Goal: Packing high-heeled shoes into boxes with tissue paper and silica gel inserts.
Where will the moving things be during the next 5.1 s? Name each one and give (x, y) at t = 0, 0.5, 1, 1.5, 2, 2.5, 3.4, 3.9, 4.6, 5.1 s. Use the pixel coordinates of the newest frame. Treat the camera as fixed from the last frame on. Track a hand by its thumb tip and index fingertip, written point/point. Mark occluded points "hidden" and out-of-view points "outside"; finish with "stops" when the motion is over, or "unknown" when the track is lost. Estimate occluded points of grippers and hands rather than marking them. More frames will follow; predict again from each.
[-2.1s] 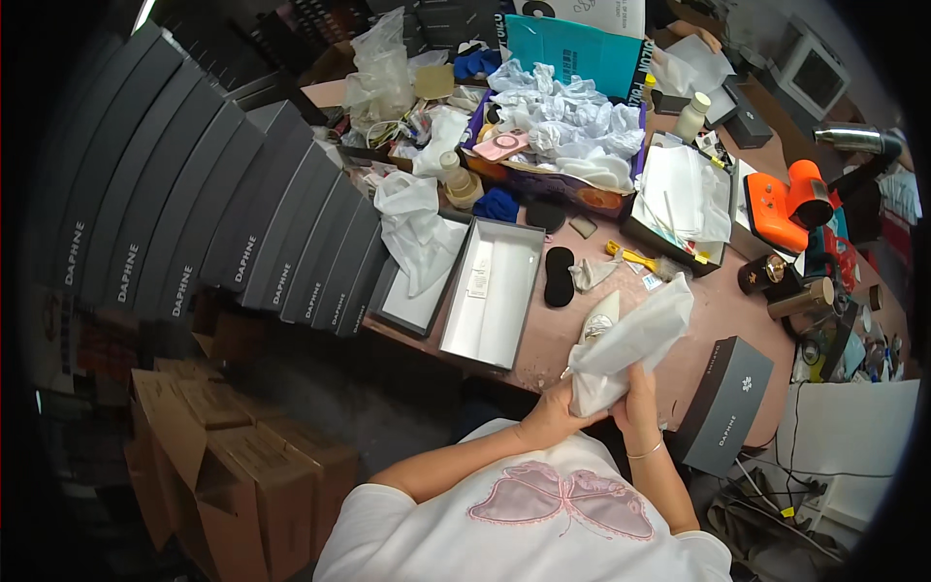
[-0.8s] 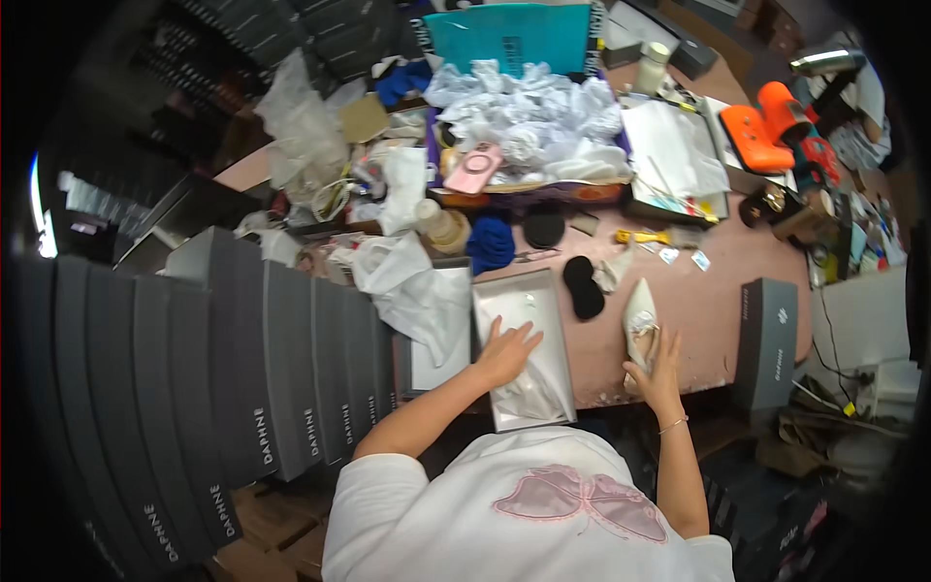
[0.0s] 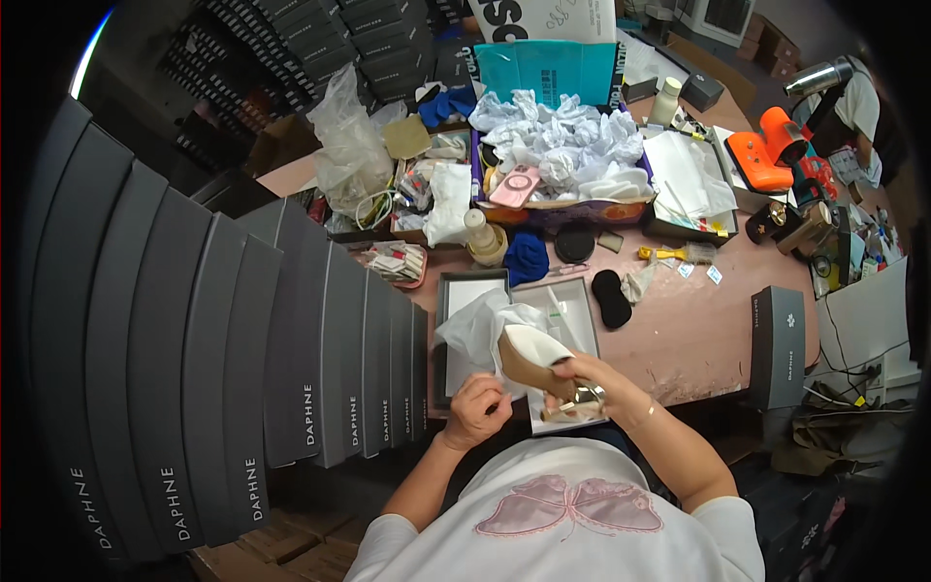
white slingback high-heeled shoe: (545, 367) (561, 402) (603, 371) (485, 359) (635, 388) (563, 348) (510, 388) (519, 377) (515, 357) (559, 350)
white translucent shoe bag: (483, 332) (486, 355) (602, 370) (492, 355) (633, 388) (559, 348) (510, 388) (529, 384) (524, 357) (569, 368)
left hand: (510, 394)/(499, 398) (511, 398)/(506, 388) (649, 481)/(663, 468) (469, 375)/(467, 350) (630, 362)/(621, 318) (560, 370)/(560, 343) (460, 376)/(471, 354) (453, 329)/(471, 321) (461, 316)/(475, 307) (511, 374)/(508, 368)
right hand: (559, 366)/(538, 357) (584, 383)/(554, 395) (616, 376)/(598, 363) (524, 406)/(525, 385) (647, 389)/(628, 365) (575, 317)/(582, 291) (582, 390)/(602, 344) (561, 486)/(564, 475) (553, 387)/(554, 357) (571, 398)/(564, 373)

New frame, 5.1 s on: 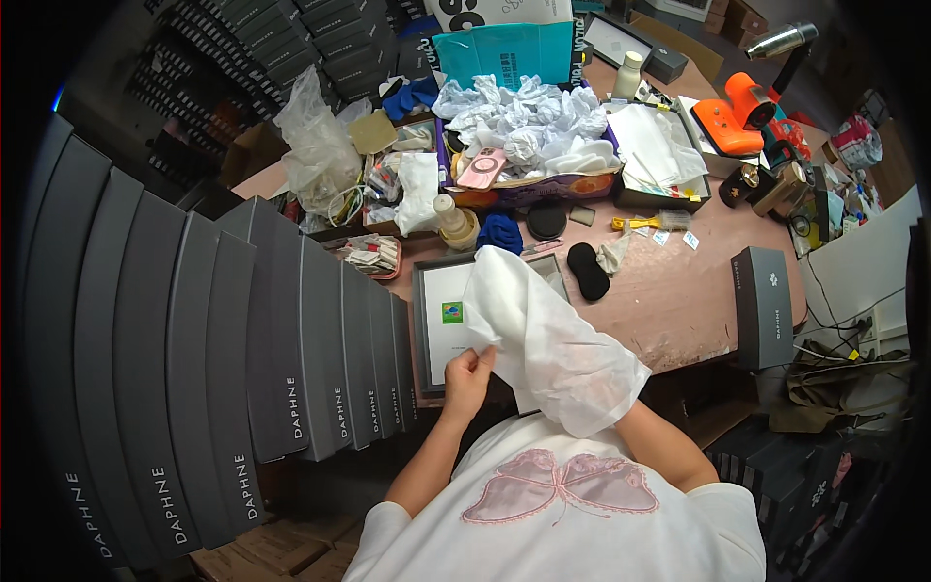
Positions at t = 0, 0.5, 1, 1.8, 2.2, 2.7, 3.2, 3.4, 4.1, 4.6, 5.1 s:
white slingback high-heeled shoe: (535, 323) (534, 361) (526, 378) (550, 312) (564, 303) (555, 325) (537, 333) (543, 326) hidden hidden hidden
white translucent shoe bag: (550, 342) (478, 319) (461, 324) (525, 298) (560, 322) (549, 322) (537, 333) (543, 326) hidden hidden hidden
grey shoebox base: (547, 279) (547, 279) (547, 279) (547, 279) (547, 279) (547, 279) (547, 279) (547, 279) (516, 375) (523, 350) (603, 331)
grey DAPHNE shoebox lid: (449, 326) (449, 326) (449, 326) (449, 326) (449, 326) (449, 326) (449, 326) (449, 326) (548, 317) (525, 344) (603, 333)
left hand: (493, 355)/(489, 350) (522, 375)/(484, 331) (489, 378)/(477, 352) (577, 394)/(579, 385) (532, 406)/(500, 352) (564, 382)/(547, 353) (525, 336)/(535, 331) (530, 331)/(532, 314) (511, 384)/(507, 374) (497, 373)/(492, 363) (562, 391)/(556, 368)
right hand: (555, 371)/(545, 347) (575, 356)/(543, 374) (556, 364)/(528, 384) (546, 311)/(526, 296) (570, 331)/(545, 315) (612, 350)/(592, 319) (526, 384)/(538, 349) (530, 383)/(536, 344) (575, 325)/(578, 317) (552, 355)/(558, 353) (651, 367)/(653, 328)

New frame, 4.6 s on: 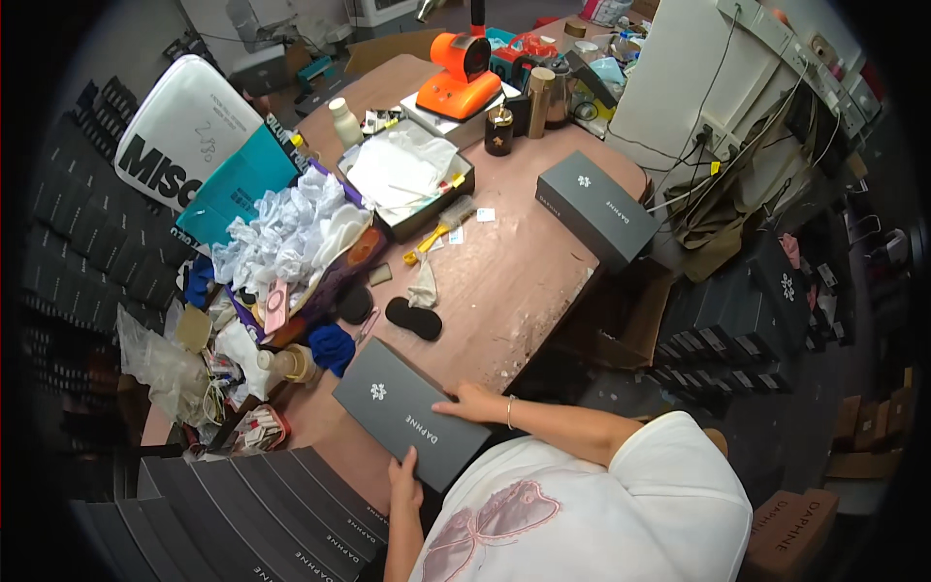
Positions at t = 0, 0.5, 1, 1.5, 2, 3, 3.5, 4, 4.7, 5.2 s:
grey shoebox base: (413, 419) (472, 353) (600, 191) (597, 196) stops
grey DAPHNE shoebox lid: (410, 413) (442, 366) (606, 182) (611, 181) stops
grey shoebox base: hidden hidden hidden hidden outside (414, 410) (378, 414) stops
grey DAPHNE shoebox lid: hidden hidden hidden hidden (195, 467) (418, 383) (368, 468) stops
white slingback high-heeled shoe: hidden hidden hidden hidden hidden hidden (410, 393) (413, 356) (390, 443) (408, 450)
white translucent shoe bag: hidden hidden hidden hidden hidden hidden (410, 393) (415, 355) (394, 439) (414, 443)
left hand: (411, 450)/(405, 442) (470, 426)/(453, 410) (540, 426)/(520, 406) (480, 525)/(451, 518) outside/(348, 564) (390, 440)/(395, 428) (397, 453)/(371, 440) (423, 421)/(414, 409) (380, 444)/(380, 425) (374, 448)/(396, 420)
right hand: (437, 405)/(447, 396) (517, 356)/(497, 321) (631, 167)/(628, 157) unknown

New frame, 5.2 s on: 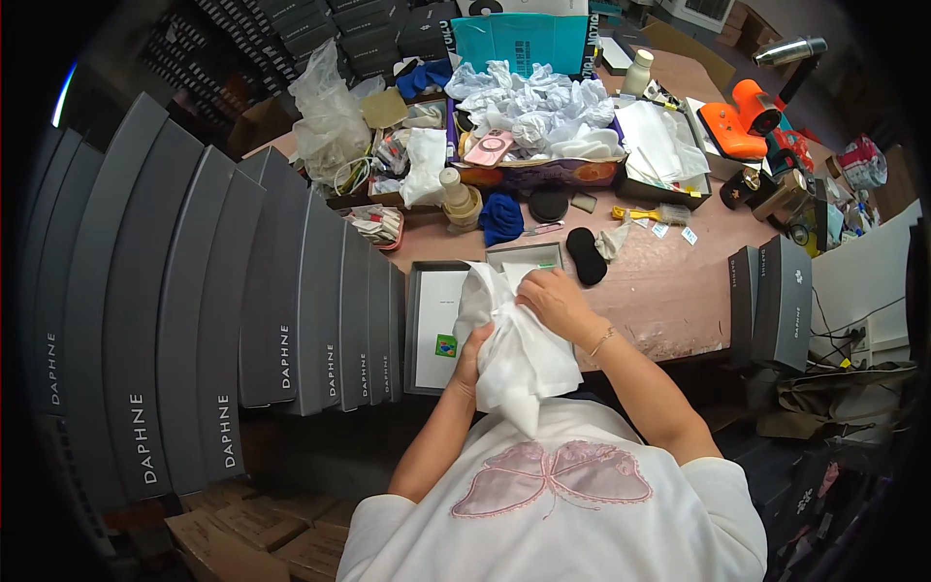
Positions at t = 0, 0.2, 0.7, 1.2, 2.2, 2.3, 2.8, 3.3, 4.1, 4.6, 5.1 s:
white slingback high-heeled shoe: (506, 346) (482, 333) (493, 329) (506, 309) (514, 375) (504, 378) (493, 348) (509, 357) (512, 342) (517, 363) (510, 370)
white translucent shoe bag: (509, 346) (479, 333) (482, 326) (500, 308) (430, 294) stops
crumpled tissue paper wad: hidden hidden hidden hidden (539, 335) hidden hidden hidden (522, 284) (522, 284) (530, 276)
left hand: (486, 321)/(516, 316) (444, 304)/(482, 295) (446, 303)/(475, 295) (467, 326)/(489, 297) (517, 333)/(540, 358) (500, 336)/(524, 344) (509, 374)/(486, 337) (518, 362)/(484, 338) (487, 335)/(473, 324) (442, 345)/(447, 338) (461, 338)/(474, 326)
right hand: (526, 305)/(526, 297) (535, 367)/(541, 352) (528, 365)/(516, 367) (535, 355)/(525, 332) (542, 360)/(542, 321) (520, 357)/(515, 316) (502, 346)/(497, 330) (515, 330)/(511, 322) (482, 323)/(485, 330) (486, 360)/(488, 348) (508, 394)/(485, 362)

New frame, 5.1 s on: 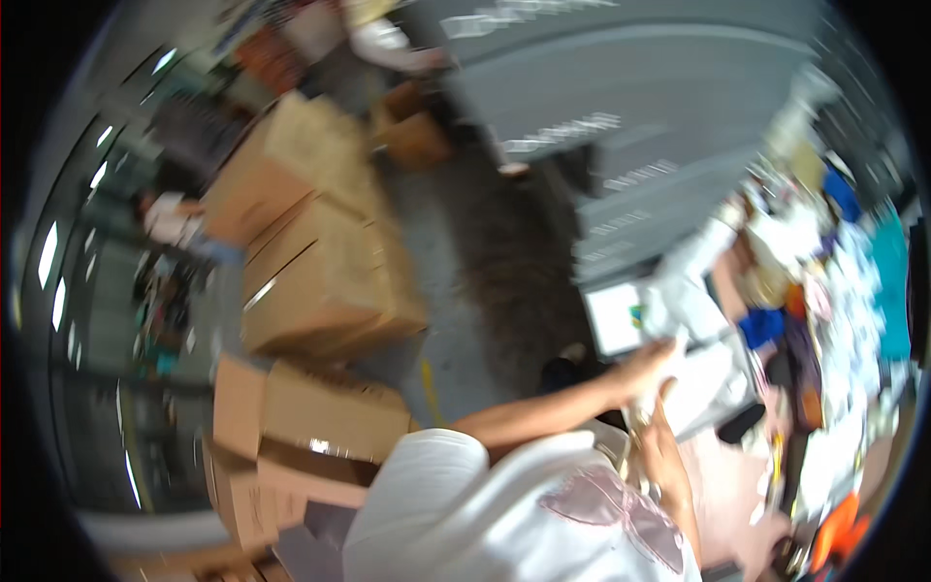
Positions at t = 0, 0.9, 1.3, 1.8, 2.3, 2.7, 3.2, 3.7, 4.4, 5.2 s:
white slingback high-heeled shoe: (650, 396) (648, 369) (664, 377) (676, 382) (682, 328) (681, 289) stops
white slingback high-heeled shoe: hidden hidden hidden hidden (698, 365) (675, 377) (695, 373) (701, 355) (712, 304) (668, 375)
white translucent shoe bag: hidden hidden hidden hidden (698, 365) (675, 377) (695, 373) (701, 355) (710, 295) (647, 365)
crumpled tissue paper wad: (732, 383) (739, 389) (705, 364) (706, 376) (705, 321) hidden hidden hidden hidden hidden
left hand: (670, 338)/(678, 343) (640, 384)/(646, 353) (642, 393)/(661, 360) (653, 398)/(674, 371) (662, 335)/(675, 319) (660, 365)/(671, 341) (719, 365)/(723, 313) (678, 288)/(695, 295) (671, 337)/(680, 332) (643, 307)/(657, 328)
right hand: (642, 410)/(655, 371) (723, 392)/(736, 391) (682, 394)/(700, 374) (675, 385)/(693, 374) (672, 376)/(696, 373) (650, 392)/(671, 393) (679, 407)/(694, 393) (737, 411)/(705, 376) (710, 410)/(741, 395) (692, 432)/(712, 409)

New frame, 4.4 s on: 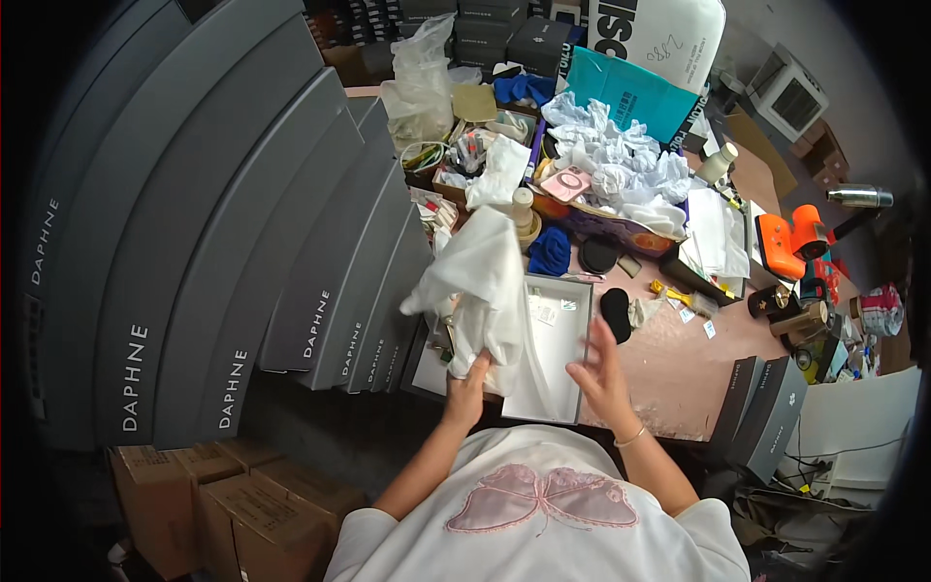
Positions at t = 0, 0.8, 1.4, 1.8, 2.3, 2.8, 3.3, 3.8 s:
white slingback high-heeled shoe: (487, 298) (508, 383) (637, 335) (561, 390) (509, 386) (508, 377) (523, 388) (541, 391)
white translucent shoe bag: (480, 294) (493, 386) (468, 250) (473, 276) stops
crumpled tissue paper wad: hidden hidden hidden (591, 381) (523, 364) (582, 305) stops
left hand: (483, 355)/(488, 341) (441, 363)/(470, 358) (443, 300)/(447, 281) (562, 381)/(567, 348) (509, 402)/(506, 364) (489, 358)/(510, 348) (493, 323)/(508, 319) (519, 314)/(527, 316)
right hand: (565, 365)/(575, 330) (569, 396)/(563, 368) (654, 367)/(654, 367) (604, 370)/(612, 353) (514, 385)/(520, 377) (492, 366)/(504, 347) (493, 381)/(509, 379) (511, 394)/(523, 383)

